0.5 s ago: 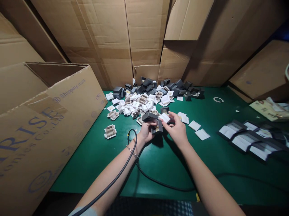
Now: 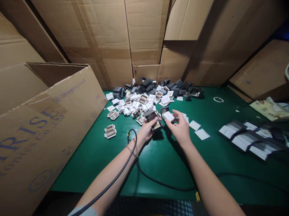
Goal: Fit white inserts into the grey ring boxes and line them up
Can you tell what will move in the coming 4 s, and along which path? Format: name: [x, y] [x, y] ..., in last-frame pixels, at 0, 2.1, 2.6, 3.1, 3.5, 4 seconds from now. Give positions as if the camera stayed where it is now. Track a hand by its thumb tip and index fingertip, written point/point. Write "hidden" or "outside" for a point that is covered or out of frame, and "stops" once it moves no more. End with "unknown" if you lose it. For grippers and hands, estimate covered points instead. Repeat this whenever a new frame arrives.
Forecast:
white ring cushion insert: [168, 116] [160, 123] [159, 122] stops
left hand: [158, 118]/[159, 117] [152, 115]/[153, 114] [150, 114]/[152, 111] [150, 115]/[151, 110] [152, 117]/[152, 110] unknown
right hand: [166, 119]/[171, 111] [160, 127]/[161, 114] [160, 127]/[158, 115] [159, 127]/[157, 115] [159, 126]/[157, 115] [154, 129]/[156, 115]

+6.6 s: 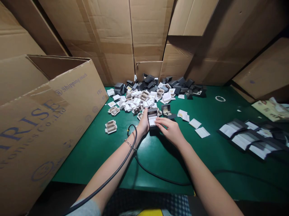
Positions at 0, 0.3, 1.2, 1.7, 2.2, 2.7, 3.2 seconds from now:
grey hinged ring box: [153, 120] [152, 119] [154, 116] [154, 116] [155, 114] [171, 110] [171, 109]
white ring cushion insert: [153, 121] [152, 120] [154, 118] [155, 118] [157, 117] hidden hidden
left hand: [147, 106]/[156, 107] [146, 106]/[156, 108] [147, 108]/[154, 111] [147, 108]/[153, 110] [148, 110]/[152, 110] [149, 116]/[149, 111] [152, 115]/[151, 107]
right hand: [157, 124]/[153, 124] [154, 129]/[152, 124] [161, 126]/[152, 120] [160, 124]/[152, 121] [164, 123]/[155, 119] [172, 116]/[169, 110] [172, 115]/[171, 109]

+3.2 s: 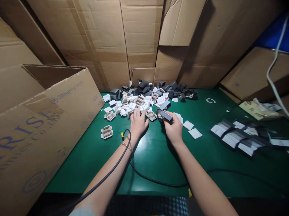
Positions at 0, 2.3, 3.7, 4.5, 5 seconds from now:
grey hinged ring box: [165, 112] [164, 112] [154, 116] [154, 116] [147, 117]
white ring cushion insert: hidden hidden [155, 118] [155, 120] [150, 121]
right hand: [165, 118]/[165, 113] [165, 120]/[162, 113] [160, 127]/[152, 118] [161, 126]/[153, 119] [159, 126]/[158, 113]

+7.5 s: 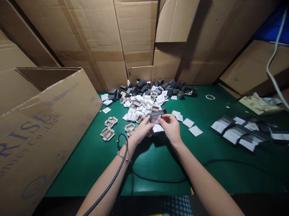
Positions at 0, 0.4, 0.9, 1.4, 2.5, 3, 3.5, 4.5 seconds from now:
grey hinged ring box: [157, 122] [157, 125] [158, 128] [151, 121] [146, 120] [166, 112] [202, 113] [213, 115]
white ring cushion insert: [158, 128] [157, 131] [157, 133] [152, 123] [149, 125] [169, 117] [201, 116] hidden
white lid liner: [156, 119] [156, 121] [154, 119] [151, 117] [145, 118] [165, 111] [202, 111] [214, 113]
left hand: [155, 125]/[157, 118] [156, 124]/[158, 119] [157, 126]/[159, 124] [151, 119]/[153, 118] [143, 119]/[145, 114] [151, 119]/[147, 109] [152, 125]/[157, 122] [160, 131]/[157, 133]
right hand: [159, 118]/[161, 117] [158, 120]/[157, 117] [160, 121]/[158, 120] [157, 118]/[156, 114] [149, 128]/[151, 116] [166, 118]/[169, 109] [196, 117]/[204, 117] [201, 118]/[202, 115]

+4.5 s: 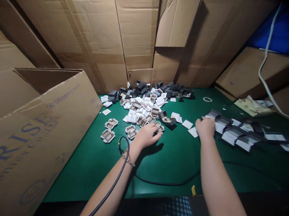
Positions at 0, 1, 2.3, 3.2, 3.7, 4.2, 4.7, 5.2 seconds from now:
grey hinged ring box: [167, 120] [153, 118] [147, 123] [155, 124] [156, 124] [156, 124] [157, 125] [158, 126]
white lid liner: [187, 124] [187, 124] [161, 118] [156, 126] [156, 126] [156, 128] [159, 127] [156, 127]
left hand: [161, 133]/[158, 134] [150, 119]/[150, 113] [147, 119]/[147, 114] [153, 121]/[153, 114] [153, 120]/[153, 115] [155, 121]/[155, 117] [156, 123]/[157, 118] [158, 130]/[157, 118]
right hand: [200, 120]/[201, 117] [156, 124]/[154, 117] [163, 120]/[163, 117] [156, 128]/[154, 128] [155, 128]/[154, 129] [156, 128]/[152, 128] [159, 127]/[157, 128] [157, 129]/[158, 130]

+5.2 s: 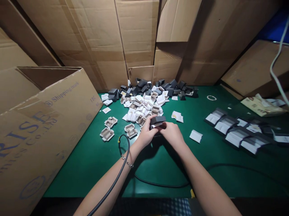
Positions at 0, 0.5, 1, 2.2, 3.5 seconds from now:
grey hinged ring box: [158, 125] [156, 126] [156, 126] [152, 128] [150, 127]
left hand: [157, 129]/[157, 117] [157, 125]/[156, 115] [157, 125]/[155, 116] [153, 125]/[153, 121] [155, 124]/[153, 121]
right hand: [157, 128]/[157, 129] [153, 128]/[151, 126] [155, 132]/[150, 126] [153, 133]/[149, 126] [152, 130]/[149, 127]

